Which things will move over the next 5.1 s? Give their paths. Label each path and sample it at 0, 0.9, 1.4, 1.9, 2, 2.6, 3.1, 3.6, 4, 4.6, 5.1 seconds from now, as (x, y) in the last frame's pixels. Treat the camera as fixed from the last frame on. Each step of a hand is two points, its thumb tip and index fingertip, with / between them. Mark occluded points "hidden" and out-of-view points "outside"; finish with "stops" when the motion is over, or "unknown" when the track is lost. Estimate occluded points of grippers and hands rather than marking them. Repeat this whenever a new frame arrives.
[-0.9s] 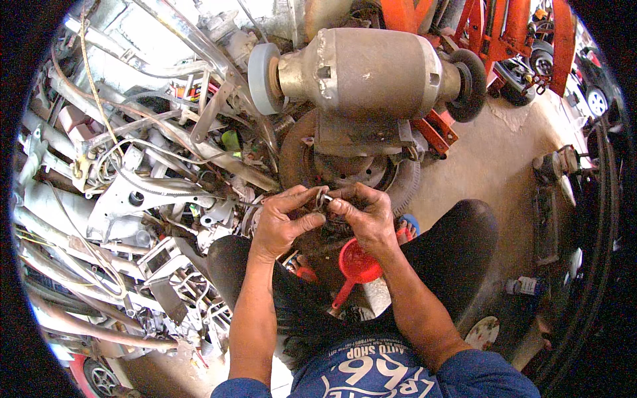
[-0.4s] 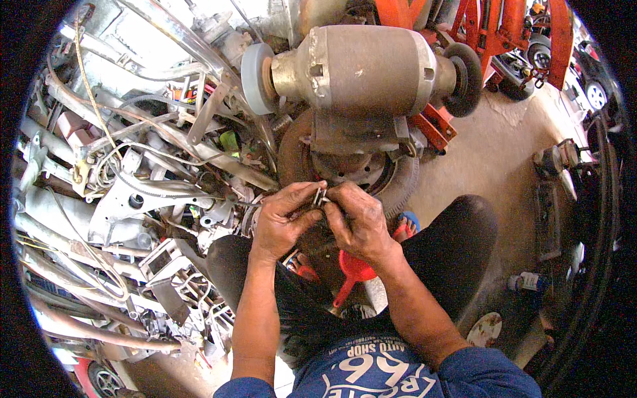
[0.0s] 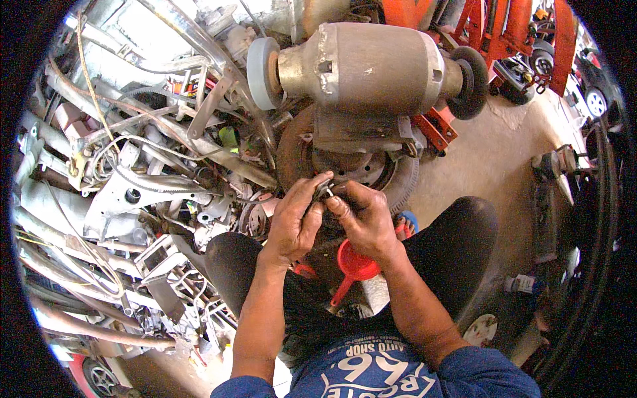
small metal bracket with holes: (321, 191) (319, 193) (326, 190) (327, 191) (326, 191) (326, 190) (328, 189) (322, 188) (323, 190) (308, 175) (312, 182)
left hand: (322, 204)/(328, 175) (321, 200)/(323, 181) (329, 203)/(330, 169) (329, 209)/(331, 175) (329, 208)/(330, 175) (333, 204)/(331, 172) (332, 202)/(332, 173) (313, 186)/(322, 174) (314, 186)/(324, 174) (308, 184)/(311, 165) (320, 193)/(316, 174)
right hand: (329, 202)/(333, 198) (331, 194)/(332, 194) (339, 189)/(343, 184) (341, 191)/(345, 179) (342, 190)/(346, 179) (339, 188)/(345, 186) (340, 189)/(347, 195) (347, 182)/(351, 178) (339, 187)/(351, 189) (322, 204)/(326, 200) (321, 210)/(323, 201)

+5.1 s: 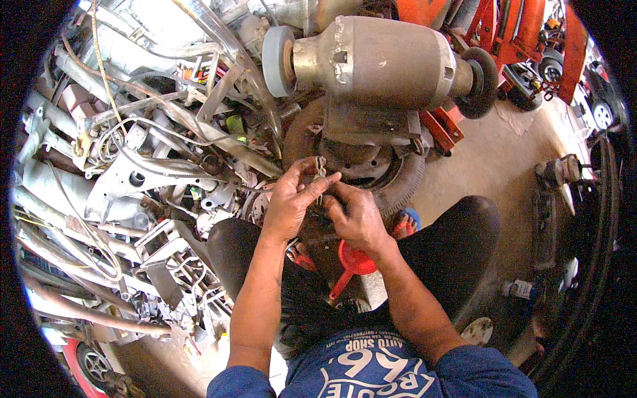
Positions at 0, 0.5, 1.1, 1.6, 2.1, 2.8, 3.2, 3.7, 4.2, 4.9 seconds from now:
small metal bracket with holes: (320, 171) (324, 167) (308, 178) (318, 181) (335, 179) (301, 172) (313, 170) (325, 181) (292, 167) (269, 167)
left hand: (327, 181)/(324, 164) (320, 175)/(328, 159) (298, 171)/(309, 159) (314, 172)/(330, 169) (333, 182)/(339, 170) (292, 162)/(306, 153) (316, 169)/(328, 164) (343, 182)/(341, 175) (306, 166)/(310, 161) (280, 164)/(287, 163)
right hand: (327, 200)/(330, 191) (332, 195)/(333, 188) (341, 186)/(340, 188) (340, 182)/(344, 178) (346, 184)/(346, 183) (351, 182)/(340, 179) (357, 179)/(341, 177) (350, 177)/(342, 183) (385, 157)/(390, 139) (353, 254)/(357, 252)

